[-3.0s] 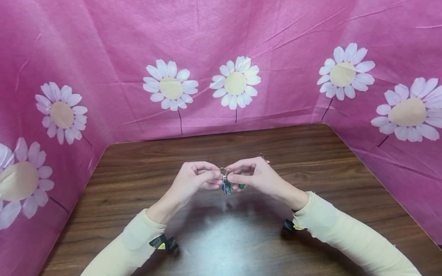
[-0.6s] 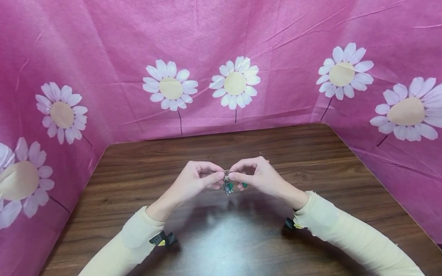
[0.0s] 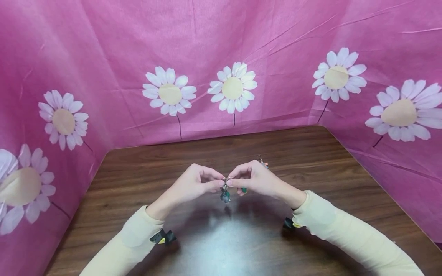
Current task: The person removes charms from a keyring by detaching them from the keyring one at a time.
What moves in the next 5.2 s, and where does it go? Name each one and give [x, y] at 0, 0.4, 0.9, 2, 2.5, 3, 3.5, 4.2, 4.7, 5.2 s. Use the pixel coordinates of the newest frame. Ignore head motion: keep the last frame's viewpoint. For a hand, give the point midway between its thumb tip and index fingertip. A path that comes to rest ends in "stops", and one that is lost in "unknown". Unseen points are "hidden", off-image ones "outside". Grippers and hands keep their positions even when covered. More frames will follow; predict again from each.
metal keyring with key and charms: [225, 190] [226, 187] [224, 180] [221, 182] [222, 181] [222, 182] [223, 176] [222, 192] [224, 189] [224, 184]
left hand: [229, 185] [229, 182] [225, 175] [222, 175] [222, 172] [223, 175] [223, 169] [226, 184] [226, 181] [224, 176]
right hand: [231, 185] [231, 182] [228, 174] [225, 175] [226, 175] [227, 176] [228, 172] [228, 185] [228, 182] [229, 179]

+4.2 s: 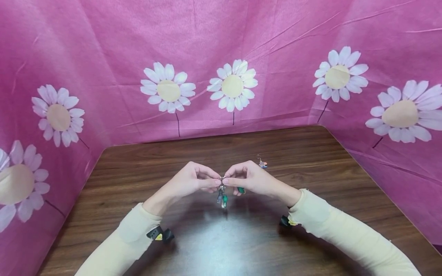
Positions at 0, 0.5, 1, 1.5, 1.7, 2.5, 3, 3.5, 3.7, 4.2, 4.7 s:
metal keyring with key and charms: [222, 192] [224, 189] [223, 184] [223, 187] [222, 183] [223, 180] [225, 186] [228, 183] [227, 183] [227, 182] [225, 186]
small green charm: [241, 190] [237, 187] [239, 186] [242, 186] [241, 186] hidden hidden [238, 181] [237, 183] [236, 182] [251, 167]
left hand: [225, 184] [225, 181] [224, 176] [224, 178] [224, 177] [224, 173] [228, 180] [227, 176] [227, 176] [225, 175] [224, 182]
right hand: [228, 185] [228, 182] [228, 179] [228, 181] [228, 179] [229, 175] [232, 179] [233, 175] [233, 174] [233, 175] [251, 158]

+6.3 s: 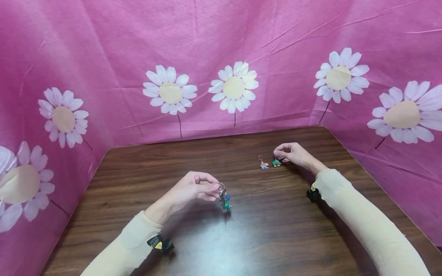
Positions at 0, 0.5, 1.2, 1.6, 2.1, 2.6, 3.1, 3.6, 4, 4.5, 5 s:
metal keyring with key and charms: [224, 197] [227, 192] [226, 193] [223, 188] [224, 178] [226, 181] [230, 177] [223, 182] [225, 181] [226, 182] [228, 183]
left hand: [223, 189] [226, 185] [225, 184] [223, 179] [225, 169] [225, 171] [228, 170] [224, 173] [227, 175] [227, 179] [229, 182]
right hand: [280, 154] [278, 156] [278, 154] [275, 152] [232, 176] [230, 183] [237, 176] [232, 183] [234, 177] stops

